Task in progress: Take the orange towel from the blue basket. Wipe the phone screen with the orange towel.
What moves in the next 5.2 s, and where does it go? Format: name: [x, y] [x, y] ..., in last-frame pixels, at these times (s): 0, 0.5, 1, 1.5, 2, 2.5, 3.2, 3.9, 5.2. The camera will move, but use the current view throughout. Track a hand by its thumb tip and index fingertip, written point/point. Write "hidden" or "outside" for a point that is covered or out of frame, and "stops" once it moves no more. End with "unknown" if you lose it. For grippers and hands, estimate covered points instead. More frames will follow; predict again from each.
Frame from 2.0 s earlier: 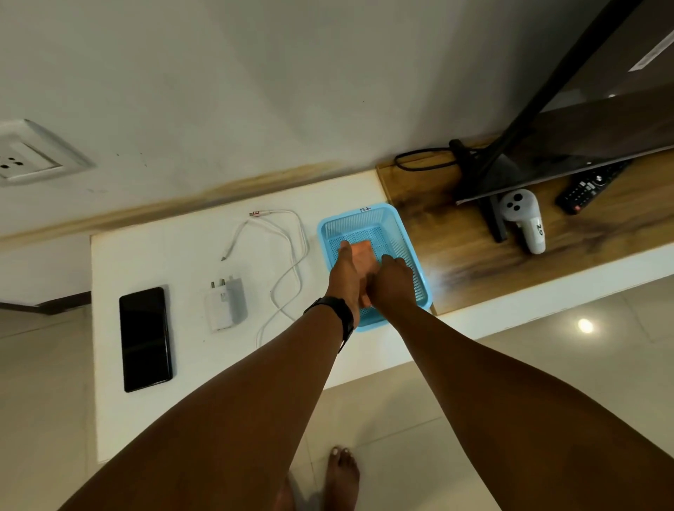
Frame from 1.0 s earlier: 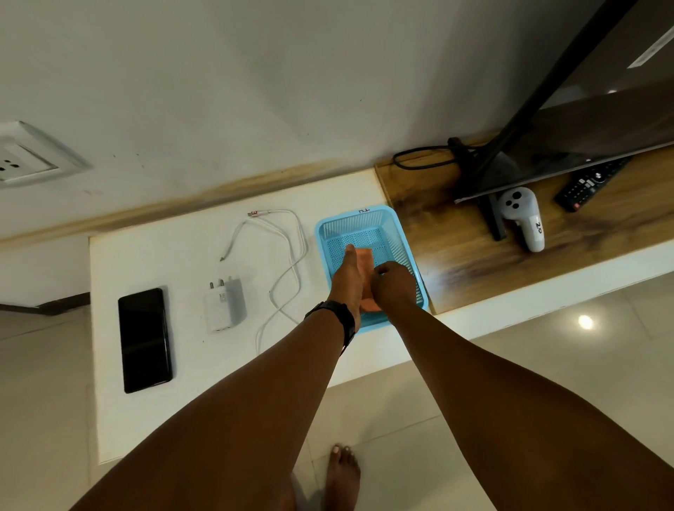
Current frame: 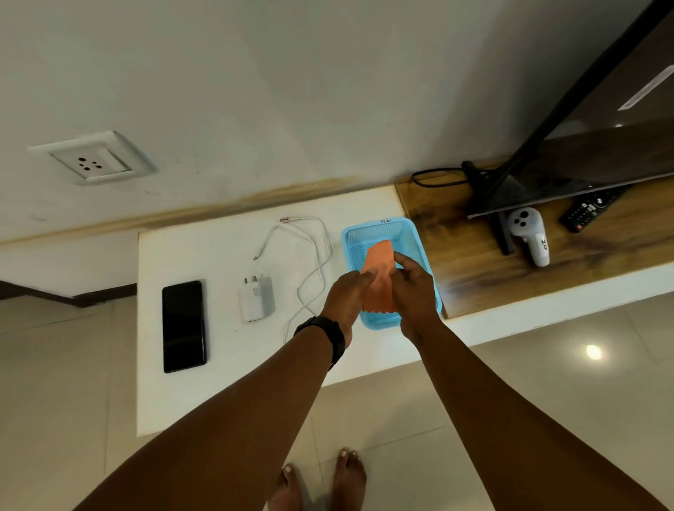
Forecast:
orange towel: [380, 276] [322, 301] [267, 319] [235, 322] [190, 325] [195, 334] [194, 328] [204, 313] [142, 277]
black smartphone: [184, 326] [184, 326] [184, 326] [184, 326] [184, 326] [184, 326] [184, 326] [171, 315] hidden
left hand: [379, 266]/[376, 269] [318, 293]/[320, 287] [263, 311]/[266, 298] [222, 320]/[227, 304] [178, 319]/[188, 307] [178, 325]/[196, 312] [157, 327]/[160, 311] [151, 287]/[184, 298] unknown
right hand: [390, 260]/[387, 253] [334, 286]/[330, 270] [273, 304]/[275, 292] [242, 310]/[250, 297] [217, 314]/[220, 301] [190, 314]/[186, 322] [192, 306]/[191, 308] [200, 294]/[215, 291] [157, 294]/[151, 278]

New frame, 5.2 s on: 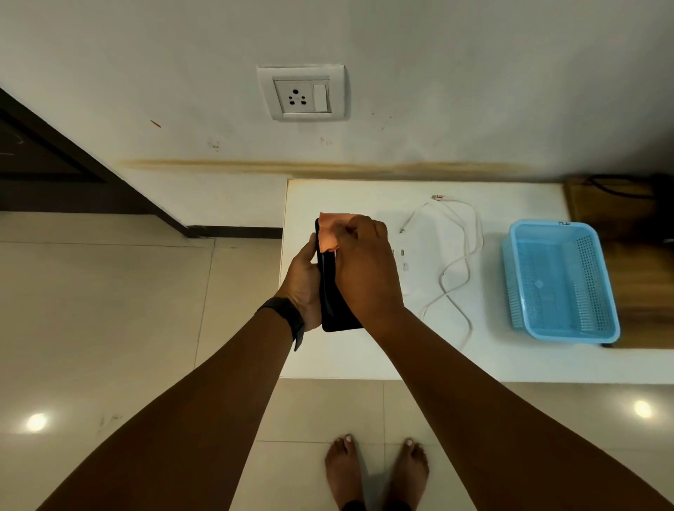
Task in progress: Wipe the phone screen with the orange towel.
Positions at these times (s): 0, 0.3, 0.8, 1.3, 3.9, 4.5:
orange towel: [331, 228] [316, 227] [334, 224] [318, 265] [321, 273] [348, 304]
black smartphone: hidden hidden [336, 279] [340, 249] [348, 261] [342, 273]
right hand: [342, 248]/[337, 231] [325, 248]/[314, 235] [339, 233]/[340, 226] [332, 283]/[320, 267] [325, 293]/[322, 279] [357, 321]/[350, 303]

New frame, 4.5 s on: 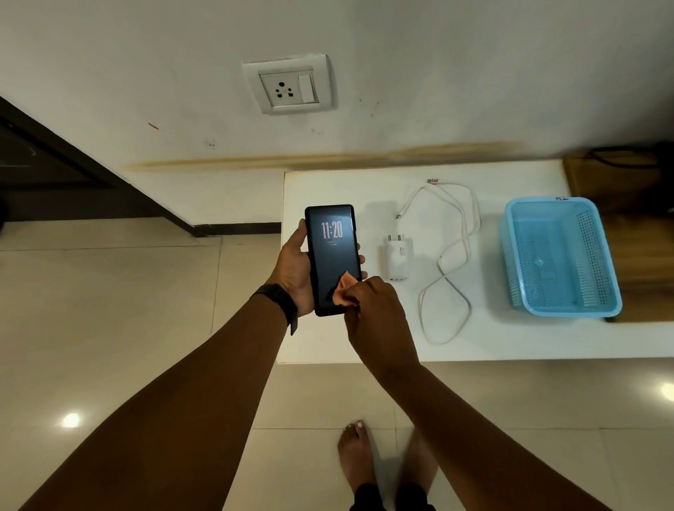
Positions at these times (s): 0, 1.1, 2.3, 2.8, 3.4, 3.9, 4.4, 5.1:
orange towel: [344, 289] [315, 213] [339, 212] [347, 238] [351, 293] [348, 277] [336, 213] [345, 227]
black smartphone: [334, 258] [331, 293] [319, 271] [333, 221] [333, 251] [332, 249] [322, 259] [335, 210]
left hand: [306, 220]/[352, 243] [317, 229]/[351, 241] [303, 224]/[343, 238] [310, 227]/[346, 248] [303, 217]/[354, 240] [302, 216]/[351, 235] [309, 217]/[352, 232] [291, 211]/[347, 231]
right hand: [354, 305]/[346, 288] [325, 236]/[315, 221] [323, 253]/[328, 211] [325, 301]/[323, 251] [325, 356]/[325, 304] [333, 316]/[352, 276] [333, 252]/[345, 210] [315, 288]/[318, 238]

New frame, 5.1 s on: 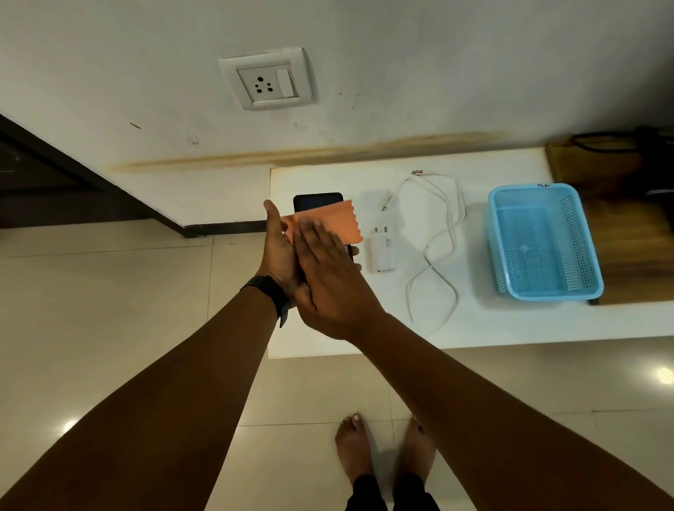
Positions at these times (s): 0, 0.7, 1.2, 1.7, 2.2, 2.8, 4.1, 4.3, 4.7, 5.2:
orange towel: [326, 218] [348, 284] [327, 234] [331, 200] [329, 206] [331, 296] [339, 264] [330, 266] [324, 287] [327, 286]
black smartphone: [318, 202] [320, 245] [311, 252] [302, 296] [300, 259] [315, 258] [312, 263] stops
left hand: [273, 204]/[331, 223] [274, 206]/[345, 232] [279, 198]/[331, 235] [275, 200]/[332, 222] [273, 203]/[332, 228] [273, 215]/[337, 244] [311, 261]/[319, 258] [311, 262]/[312, 257] [303, 261]/[287, 257] [300, 256]/[288, 253]
right hand: [299, 279]/[301, 231] [311, 344]/[323, 294] [314, 279]/[334, 235] [296, 240]/[305, 198] [303, 253]/[309, 213] [310, 334]/[297, 312] [330, 260]/[332, 274] [327, 262]/[327, 268] [326, 266]/[328, 276] [329, 258]/[329, 269]

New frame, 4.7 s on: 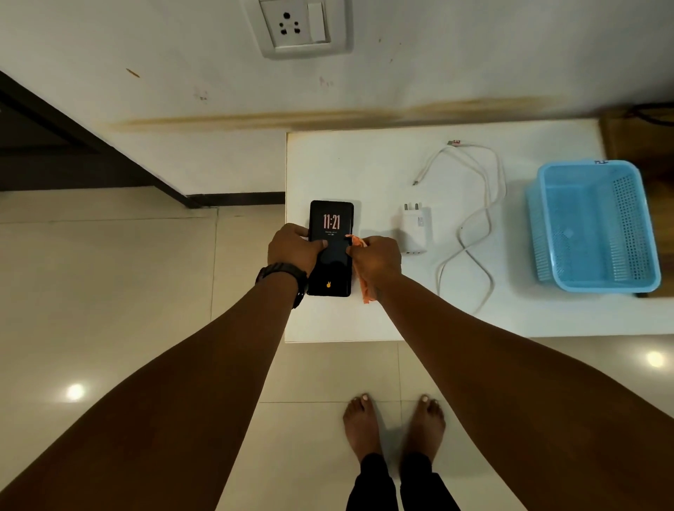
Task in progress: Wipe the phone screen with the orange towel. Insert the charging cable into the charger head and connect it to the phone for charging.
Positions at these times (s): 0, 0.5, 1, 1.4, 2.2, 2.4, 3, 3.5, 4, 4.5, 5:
orange towel: [360, 272] [360, 271] [369, 239] [510, 244] [537, 272] stops
black smartphone: [331, 249] [333, 243] [336, 242] [355, 241] stops
white charger head: [413, 230] [413, 230] [413, 230] [413, 230] [413, 230] [413, 230] [413, 230] [427, 224] [403, 224] [400, 218] [401, 215]
white charging cable: [487, 208] [487, 208] [487, 208] [487, 208] [487, 208] [487, 208] [466, 214] [464, 233] [456, 263] [444, 279] [432, 303]
left hand: [325, 238]/[306, 233] [321, 233]/[307, 229] [322, 236]/[301, 228] [392, 229]/[382, 233] [438, 275]/[422, 277] [423, 277]/[399, 285] [429, 240]/[411, 201] [434, 245]/[419, 210] [418, 219]/[388, 207] [406, 192]/[405, 208] [405, 191]/[410, 212]
right hand: [350, 245]/[354, 257] [353, 237]/[352, 248] [366, 236]/[361, 248] [505, 237]/[495, 236] [473, 270]/[470, 259] [454, 276]/[447, 266] [470, 165]/[476, 149] [501, 156]/[495, 149] [516, 195]/[512, 199] [459, 233]/[450, 229] [440, 230]/[430, 229]

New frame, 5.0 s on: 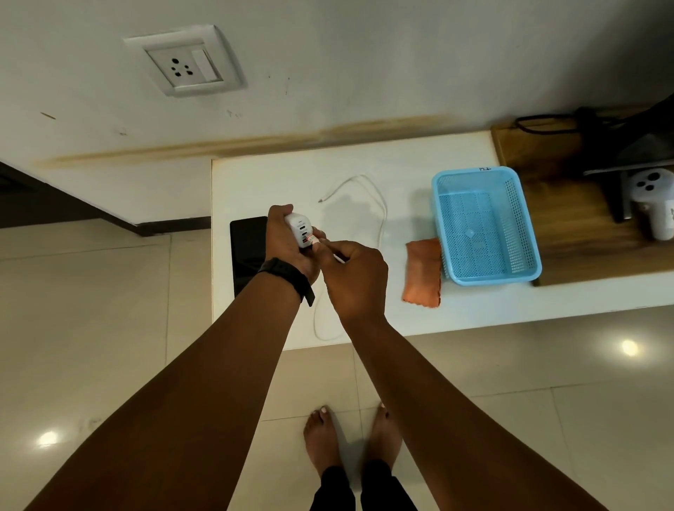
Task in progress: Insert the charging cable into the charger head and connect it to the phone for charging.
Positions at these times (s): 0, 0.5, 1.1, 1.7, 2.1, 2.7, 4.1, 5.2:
white charger head: [299, 229] [302, 224] [306, 223] [301, 218] [303, 207] [264, 178] [182, 90] [186, 94]
white charging cable: [318, 306] [317, 306] [318, 306] [331, 296] [322, 278] [282, 260] [226, 249] [264, 261]
left hand: [300, 206]/[307, 225] [302, 201]/[306, 217] [301, 202]/[300, 212] [312, 203]/[304, 212] [293, 205]/[298, 199] [234, 200]/[256, 211] [215, 212]/[219, 205] [275, 270]/[275, 276]
right hand: [321, 239]/[319, 239] [322, 233]/[318, 241] [325, 229]/[322, 246] [319, 234]/[323, 244] [313, 220]/[307, 224] [261, 193]/[266, 201] [184, 109]/[187, 121] [346, 197]/[341, 192]

